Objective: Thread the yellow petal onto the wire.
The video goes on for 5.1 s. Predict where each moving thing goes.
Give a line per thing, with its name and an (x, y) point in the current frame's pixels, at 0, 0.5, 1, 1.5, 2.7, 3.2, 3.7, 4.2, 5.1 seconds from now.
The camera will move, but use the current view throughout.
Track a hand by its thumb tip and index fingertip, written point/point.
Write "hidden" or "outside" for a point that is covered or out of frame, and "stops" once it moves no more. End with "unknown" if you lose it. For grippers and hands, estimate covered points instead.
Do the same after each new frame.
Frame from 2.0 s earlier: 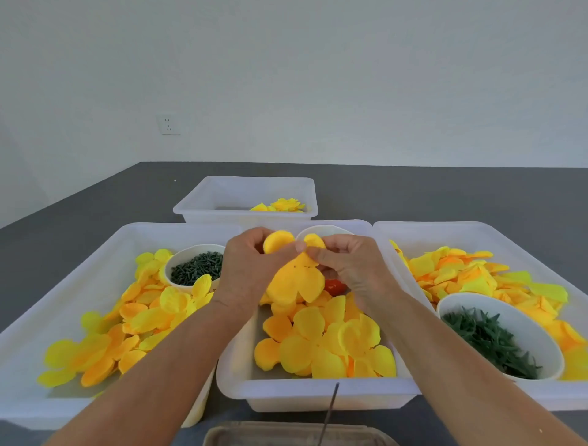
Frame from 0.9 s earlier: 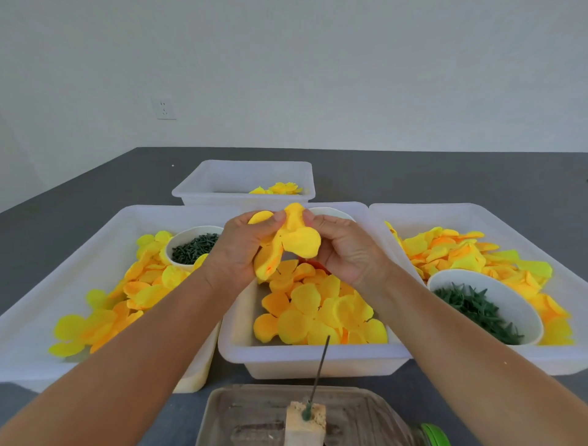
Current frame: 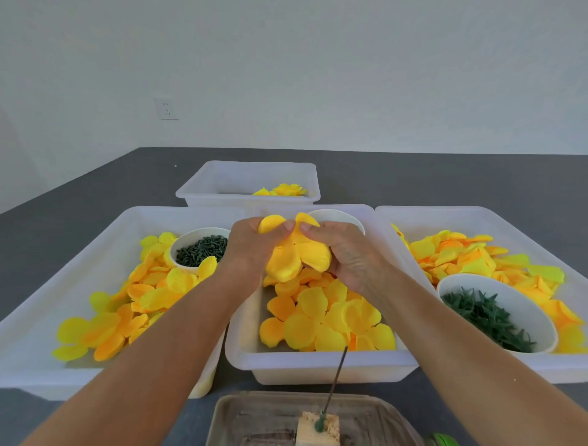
stack of orange-yellow fabric petals: (295, 244) (304, 245) (302, 252) (306, 246) (308, 247) (304, 246) (306, 253) (298, 243) (300, 246)
left hand: (292, 220)/(291, 226) (291, 228)/(281, 245) (291, 238)/(282, 248) (300, 233)/(298, 245) (302, 237)/(308, 232) (296, 231)/(301, 239) (304, 242)/(301, 243) (277, 235)/(275, 215) (288, 230)/(293, 223)
right hand: (296, 228)/(294, 232) (304, 230)/(305, 229) (300, 237)/(303, 237) (305, 234)/(315, 224) (302, 225)/(299, 234) (306, 234)/(309, 244) (300, 233)/(298, 248) (305, 233)/(306, 234) (307, 231)/(305, 230)

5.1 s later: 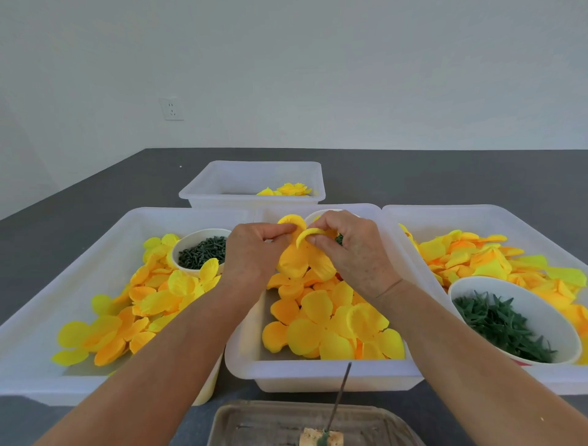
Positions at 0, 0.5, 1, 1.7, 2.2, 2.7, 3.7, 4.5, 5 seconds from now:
stack of orange-yellow fabric petals: (303, 248) (287, 239) (288, 255) (270, 238) (288, 256) (288, 256) (275, 244) (278, 244) (270, 232)
yellow fabric petal: hidden hidden (326, 231) (323, 250) (325, 246) (322, 244) (353, 220) (312, 325) (312, 325)
yellow fabric petal: hidden hidden hidden hidden hidden hidden (290, 221) (296, 220) (323, 239)
left hand: (291, 231)/(297, 224) (272, 230)/(277, 222) (280, 241)/(284, 225) (250, 224)/(238, 194) (291, 228)/(294, 234) (300, 237)/(290, 238) (258, 215)/(257, 224) (271, 210)/(267, 220) (252, 220)/(250, 193)
right hand: (310, 233)/(308, 231) (304, 240)/(293, 235) (329, 215)/(338, 211) (314, 228)/(312, 235) (321, 220)/(312, 217) (314, 223)/(317, 212) (346, 198)/(343, 198) (313, 219)/(329, 246) (324, 224)/(324, 233)

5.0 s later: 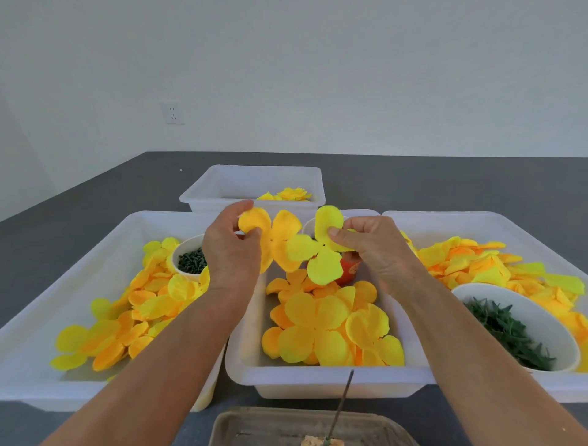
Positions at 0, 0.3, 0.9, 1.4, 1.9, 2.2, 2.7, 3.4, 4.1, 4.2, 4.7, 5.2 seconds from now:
stack of orange-yellow fabric petals: (271, 237) (270, 235) (299, 261) (305, 248) (311, 259) (306, 256) (305, 254) (307, 252) (308, 255) (306, 257) (305, 255) (306, 252)
yellow fabric petal: (323, 245) (325, 296) (330, 303) stops
left hand: (253, 225)/(251, 199) (254, 222)/(234, 200) (287, 237)/(285, 242) (296, 234)/(303, 238) (299, 237)/(299, 241) (294, 240)/(304, 244) (297, 238)/(304, 245) (299, 232)/(308, 243) (310, 240)/(313, 233) (309, 238)/(309, 232) (304, 234)/(311, 237) (302, 232)/(314, 237)
right hand: (325, 230)/(325, 239) (305, 274)/(312, 266) (307, 250)/(315, 258) (315, 234)/(302, 238) (313, 235)/(321, 247) (315, 238)/(314, 242) (313, 230)/(313, 224) (314, 234)/(328, 241) (320, 236)/(318, 237) (311, 232)/(311, 244) (307, 237)/(303, 239) (309, 234)/(306, 236)

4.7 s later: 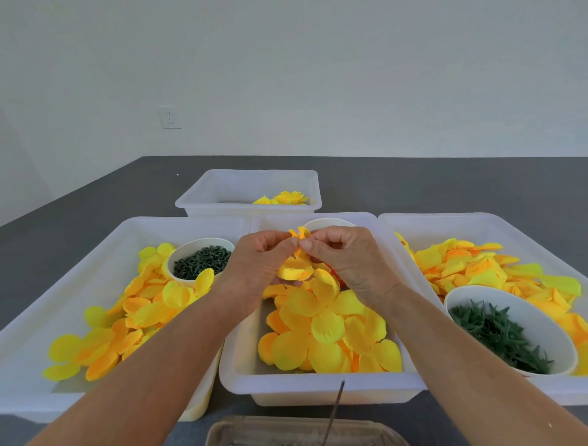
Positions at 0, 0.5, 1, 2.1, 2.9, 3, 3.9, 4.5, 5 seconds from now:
stack of orange-yellow fabric petals: (300, 259) (301, 257) (301, 258) (304, 246) (305, 265) (305, 265) (311, 256) (295, 265) (303, 258)
left hand: (298, 239)/(306, 241) (297, 236)/(309, 241) (286, 240)/(285, 217) (281, 224)/(288, 238) (297, 248)/(295, 246) (298, 248)/(296, 248) (296, 234)/(300, 236) (290, 233)/(292, 249) (299, 242)/(304, 234)
right hand: (301, 242)/(298, 244) (304, 239)/(300, 241) (310, 242)/(306, 249) (328, 229)/(339, 218) (313, 227)/(316, 243) (313, 228)/(320, 248) (323, 220)/(342, 244) (284, 264)/(296, 254) (318, 242)/(316, 248)

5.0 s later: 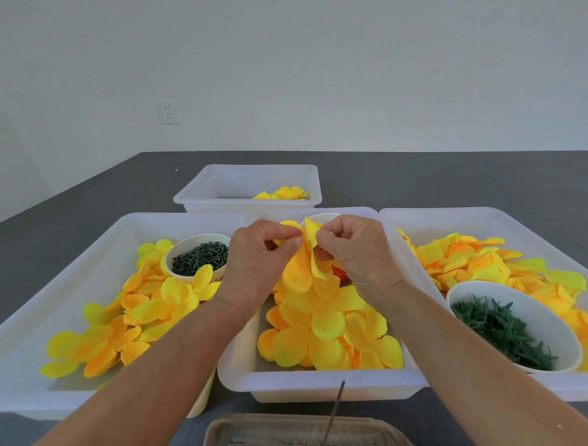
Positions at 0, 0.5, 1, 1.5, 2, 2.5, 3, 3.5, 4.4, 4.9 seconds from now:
stack of orange-yellow fabric petals: (303, 254) (300, 257) (302, 258) (276, 249) (266, 243) (282, 257) (252, 226) (240, 214) (316, 244) (317, 259)
yellow fabric petal: hidden hidden hidden (333, 226) (341, 245) (315, 303) (315, 303) (315, 303) hidden hidden
yellow fabric petal: hidden hidden hidden (275, 230) (260, 230) (297, 235) (313, 221) (316, 273) (293, 332) (293, 332)
left hand: (299, 237)/(304, 230) (307, 241)/(301, 232) (312, 244)/(310, 237) (247, 234)/(240, 248) (241, 207)/(240, 238) (273, 210)/(273, 234) (236, 218)/(237, 208) (221, 207)/(215, 197) (293, 234)/(301, 236) (309, 239)/(296, 253)
right hand: (318, 237)/(317, 243) (304, 239)/(302, 245) (303, 226)/(319, 246) (337, 205)/(342, 219) (326, 210)/(340, 224) (307, 228)/(321, 208) (331, 217)/(331, 217) (318, 255)/(306, 253) (316, 223)/(307, 226) (308, 232)/(311, 240)

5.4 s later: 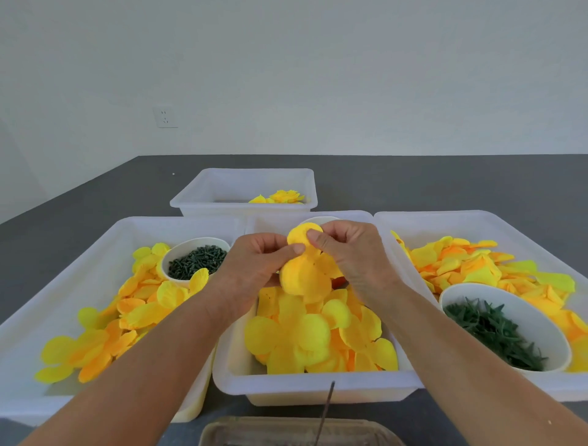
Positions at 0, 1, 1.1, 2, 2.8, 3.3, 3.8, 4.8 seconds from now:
stack of orange-yellow fabric petals: (309, 260) (298, 267) (294, 266) (296, 267) (300, 265) (298, 266) (298, 263) (295, 257)
left hand: (305, 241)/(304, 252) (290, 246)/(281, 254) (289, 244)/(274, 256) (309, 255)/(300, 239) (301, 239)/(306, 240) (295, 236)/(303, 238) (292, 235)/(301, 237) (282, 245)/(288, 236)
right hand: (307, 232)/(308, 243) (295, 238)/(313, 245) (296, 241)/(316, 252) (310, 237)/(312, 255) (304, 221)/(305, 245) (292, 240)/(293, 242) (297, 238)/(294, 242) (308, 251)/(311, 246)

